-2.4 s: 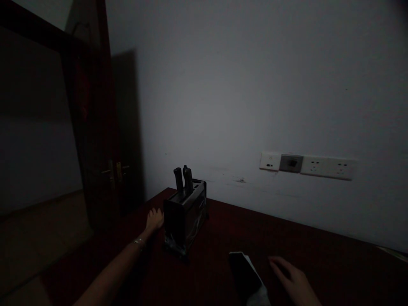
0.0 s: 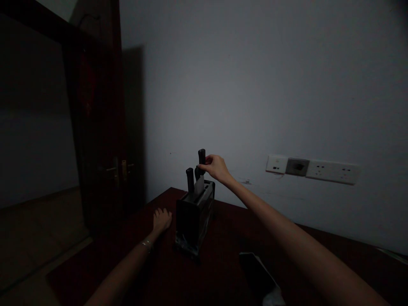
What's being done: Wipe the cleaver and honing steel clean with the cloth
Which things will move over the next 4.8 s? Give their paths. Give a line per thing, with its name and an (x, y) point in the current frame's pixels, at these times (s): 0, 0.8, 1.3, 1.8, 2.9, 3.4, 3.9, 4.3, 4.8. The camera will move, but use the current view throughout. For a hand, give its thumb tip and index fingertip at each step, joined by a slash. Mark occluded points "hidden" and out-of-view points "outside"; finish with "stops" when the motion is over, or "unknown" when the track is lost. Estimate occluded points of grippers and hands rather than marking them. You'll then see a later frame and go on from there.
steel cleaver with black handle: (200, 178) (203, 157) (237, 143) (290, 190) (289, 249) (284, 253) (278, 252) (269, 239) (264, 238)
left hand: (170, 212)/(165, 211) (170, 212)/(165, 211) (170, 210)/(167, 206) (134, 184)/(150, 188) (284, 259)/(302, 282) (290, 259)/(309, 289) (286, 263)/(300, 288) (273, 253)/(283, 273) (259, 250)/(269, 272)
right hand: (199, 166)/(203, 163) (202, 138)/(207, 135) (243, 118)/(248, 114) (314, 175)/(313, 165) (324, 301)/(307, 283) (303, 305)/(284, 293) (299, 303)/(281, 295) outside/(296, 291) (269, 272)/(270, 266)

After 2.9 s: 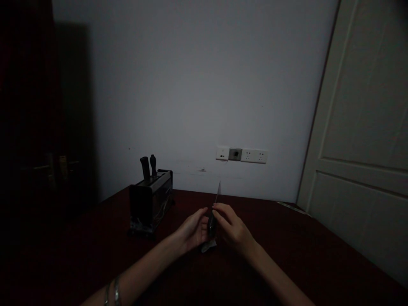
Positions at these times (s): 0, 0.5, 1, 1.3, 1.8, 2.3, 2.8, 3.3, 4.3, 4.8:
steel cleaver with black handle: (215, 206) (214, 210) (210, 210) (206, 204) (203, 204) (205, 209) (209, 214) stops
black and white cloth: (208, 244) (208, 244) (208, 244) (208, 244) (208, 244) (213, 238) (240, 170) (214, 185) (221, 177) (211, 201)
left hand: (208, 210)/(215, 219) (212, 209)/(218, 221) (209, 212)/(215, 224) (202, 208)/(205, 218) (194, 209)/(197, 220) (195, 217)/(194, 228) (197, 221)/(197, 234) stops
right hand: (220, 222)/(210, 212) (212, 230)/(203, 227) (210, 230)/(201, 229) (220, 236)/(210, 224) (206, 228)/(209, 225) (206, 221)/(206, 220) (240, 171)/(245, 164) (209, 197)/(205, 187) (221, 184)/(215, 174) (213, 212)/(205, 201)

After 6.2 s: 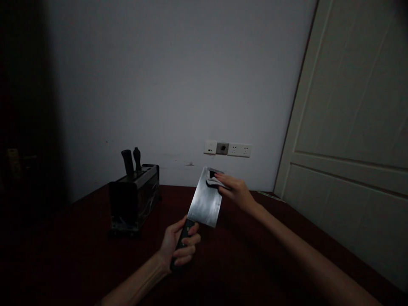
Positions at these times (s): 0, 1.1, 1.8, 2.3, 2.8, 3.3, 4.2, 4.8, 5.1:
steel cleaver with black handle: (202, 209) (203, 211) (205, 212) (204, 197) (199, 210) (203, 211) (204, 195) (204, 196) (202, 211)
black and white cloth: (215, 179) (210, 174) (210, 170) (195, 207) (202, 203) (215, 176) (191, 204) (192, 206) (198, 193)
right hand: (219, 189)/(212, 180) (214, 181)/(207, 172) (212, 175)/(206, 168) (201, 214)/(192, 205) (208, 211)/(199, 203) (218, 181)/(212, 176) (197, 212)/(189, 205) (195, 222)/(188, 209) (200, 203)/(193, 197)

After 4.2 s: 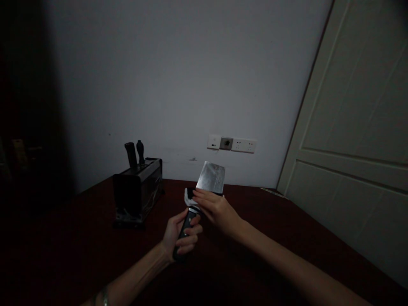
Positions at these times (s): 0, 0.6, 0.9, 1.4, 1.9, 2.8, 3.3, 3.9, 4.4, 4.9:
steel cleaver with black handle: (207, 189) (207, 190) (204, 205) (206, 206) (203, 207) (208, 208) (204, 207) (207, 207) (209, 194) (206, 208)
black and white cloth: (194, 198) (194, 200) (200, 187) (205, 173) (197, 190) (219, 169) (208, 196) (218, 177) (199, 206) (206, 184)
left hand: (192, 211)/(191, 224) (192, 210)/(191, 224) (193, 211)/(192, 225) (194, 212)/(195, 228) (194, 212)/(194, 227) (196, 214)/(196, 230) (193, 212)/(192, 227) stops
right hand: (200, 206)/(191, 199) (197, 215)/(190, 203) (203, 197)/(195, 191) (209, 180)/(202, 174) (203, 198)/(194, 191) (225, 174)/(219, 168) (217, 206)/(208, 197) (223, 187)/(216, 179) (209, 216)/(198, 208) (212, 194)/(204, 187)

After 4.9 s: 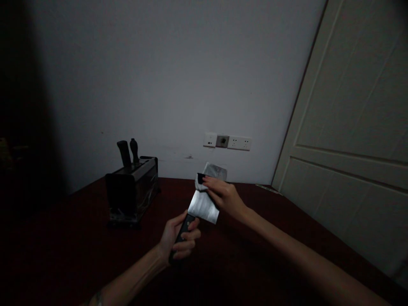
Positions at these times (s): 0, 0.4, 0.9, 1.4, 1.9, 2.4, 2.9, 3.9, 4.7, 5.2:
black and white cloth: (203, 182) (199, 188) (193, 188) (202, 169) (202, 175) (221, 169) (206, 203) (199, 189) (196, 192) (218, 162)
right hand: (209, 191)/(201, 185) (205, 198)/(197, 192) (198, 195)/(190, 190) (208, 174)/(201, 168) (209, 183)/(202, 176) (227, 176)/(222, 170) (215, 214)/(205, 205) (205, 201)/(195, 193) (203, 201)/(193, 194) (220, 162)/(217, 158)

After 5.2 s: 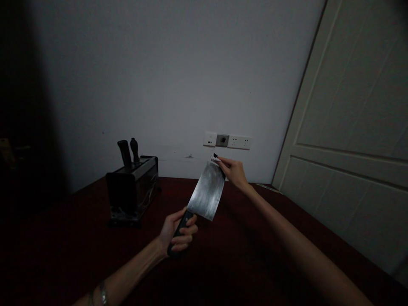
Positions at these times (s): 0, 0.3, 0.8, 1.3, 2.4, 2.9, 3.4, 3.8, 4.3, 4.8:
steel cleaver with black handle: (203, 201) (197, 191) (194, 188) (190, 191) (192, 187) (197, 187) (201, 188) (208, 183) (205, 187) (207, 186)
black and white cloth: (217, 161) (222, 177) (200, 220) (205, 223) (223, 226) (223, 226) (223, 226) hidden hidden hidden
left hand: (189, 209)/(187, 224) (182, 200)/(184, 216) (186, 200)/(194, 211) (190, 203)/(194, 210) (199, 201)/(203, 203) (206, 203)/(209, 206) (198, 203)/(212, 210) (194, 208)/(206, 207) unknown
right hand: (218, 161)/(215, 157) (224, 179)/(221, 177) (202, 225)/(197, 222) (208, 210)/(202, 210) (204, 201)/(196, 210) unknown

